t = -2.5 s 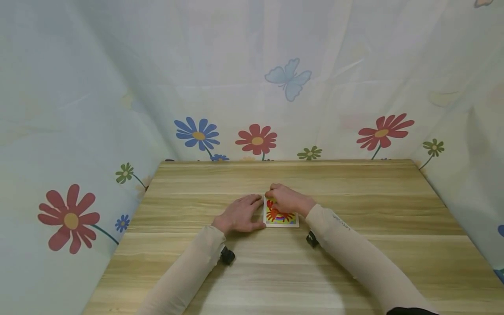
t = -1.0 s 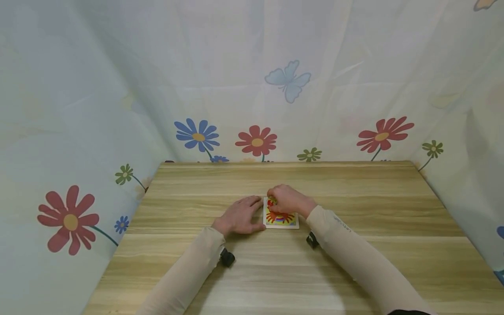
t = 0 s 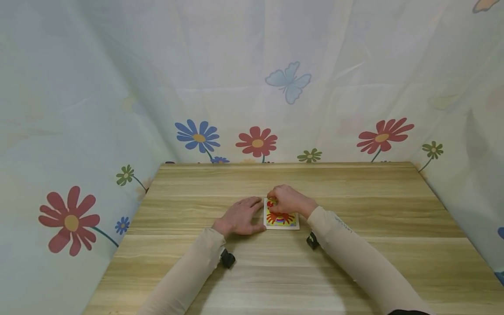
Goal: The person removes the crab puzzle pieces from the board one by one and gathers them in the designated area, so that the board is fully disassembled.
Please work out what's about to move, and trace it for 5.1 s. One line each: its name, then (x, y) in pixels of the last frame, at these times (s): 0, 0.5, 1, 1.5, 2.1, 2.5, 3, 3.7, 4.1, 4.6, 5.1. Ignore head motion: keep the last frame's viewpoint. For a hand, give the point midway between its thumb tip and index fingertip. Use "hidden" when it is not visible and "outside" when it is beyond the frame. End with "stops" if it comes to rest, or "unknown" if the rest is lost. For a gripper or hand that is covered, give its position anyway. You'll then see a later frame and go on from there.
red crab claw puzzle piece: (271, 202) (273, 201) (277, 200) (284, 199) (292, 198) (298, 198) (303, 199) (308, 201) stops
right hand: (263, 203) (265, 202) (269, 202) (276, 199) (284, 198) (290, 198) (295, 199) (301, 203) (302, 203) stops

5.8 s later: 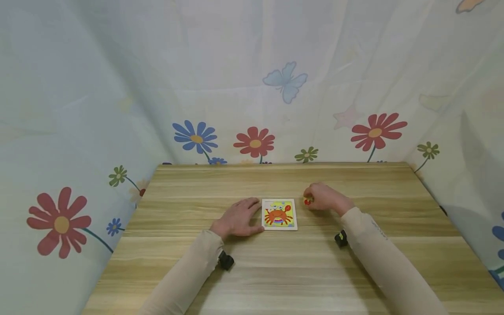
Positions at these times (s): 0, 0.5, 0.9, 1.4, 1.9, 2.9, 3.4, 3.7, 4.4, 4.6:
right hand: (302, 203) (297, 198) (293, 197) (286, 196) (279, 200) (269, 204) (266, 206) (266, 205) (268, 203) (269, 202)

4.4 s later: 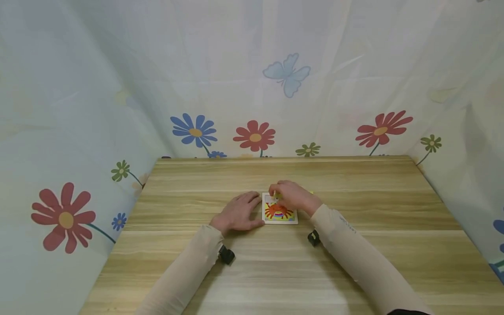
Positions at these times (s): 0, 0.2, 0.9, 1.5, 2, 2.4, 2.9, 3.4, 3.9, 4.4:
yellow crab eyes puzzle piece: (276, 196) (277, 195) (280, 193) (288, 191) (301, 189) (310, 189) (318, 190) (321, 194) stops
right hand: (268, 198) (269, 198) (271, 194) (279, 192) (292, 189) (301, 188) (310, 190) (313, 193) stops

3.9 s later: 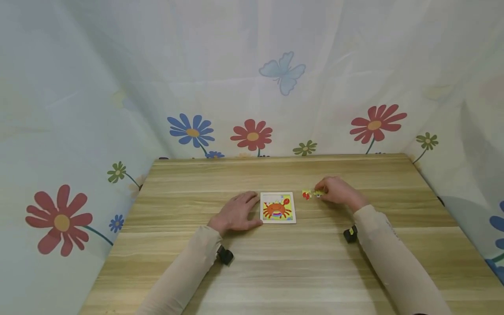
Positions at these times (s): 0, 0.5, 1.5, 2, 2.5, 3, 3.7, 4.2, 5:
right hand: (310, 193) (311, 193) (299, 189) (289, 192) (282, 195) stops

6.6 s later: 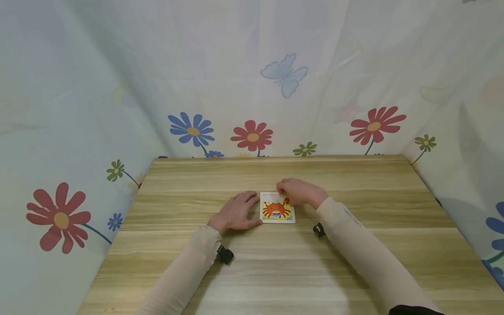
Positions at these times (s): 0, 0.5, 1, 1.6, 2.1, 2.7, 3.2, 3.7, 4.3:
red crab claw puzzle piece: (287, 199) (287, 198) (288, 196) (292, 192) (303, 188) (316, 185) (328, 186) (334, 191) (335, 194)
right hand: (279, 197) (277, 199) (277, 197) (282, 193) (292, 188) (304, 185) (316, 186) (323, 190) (325, 193)

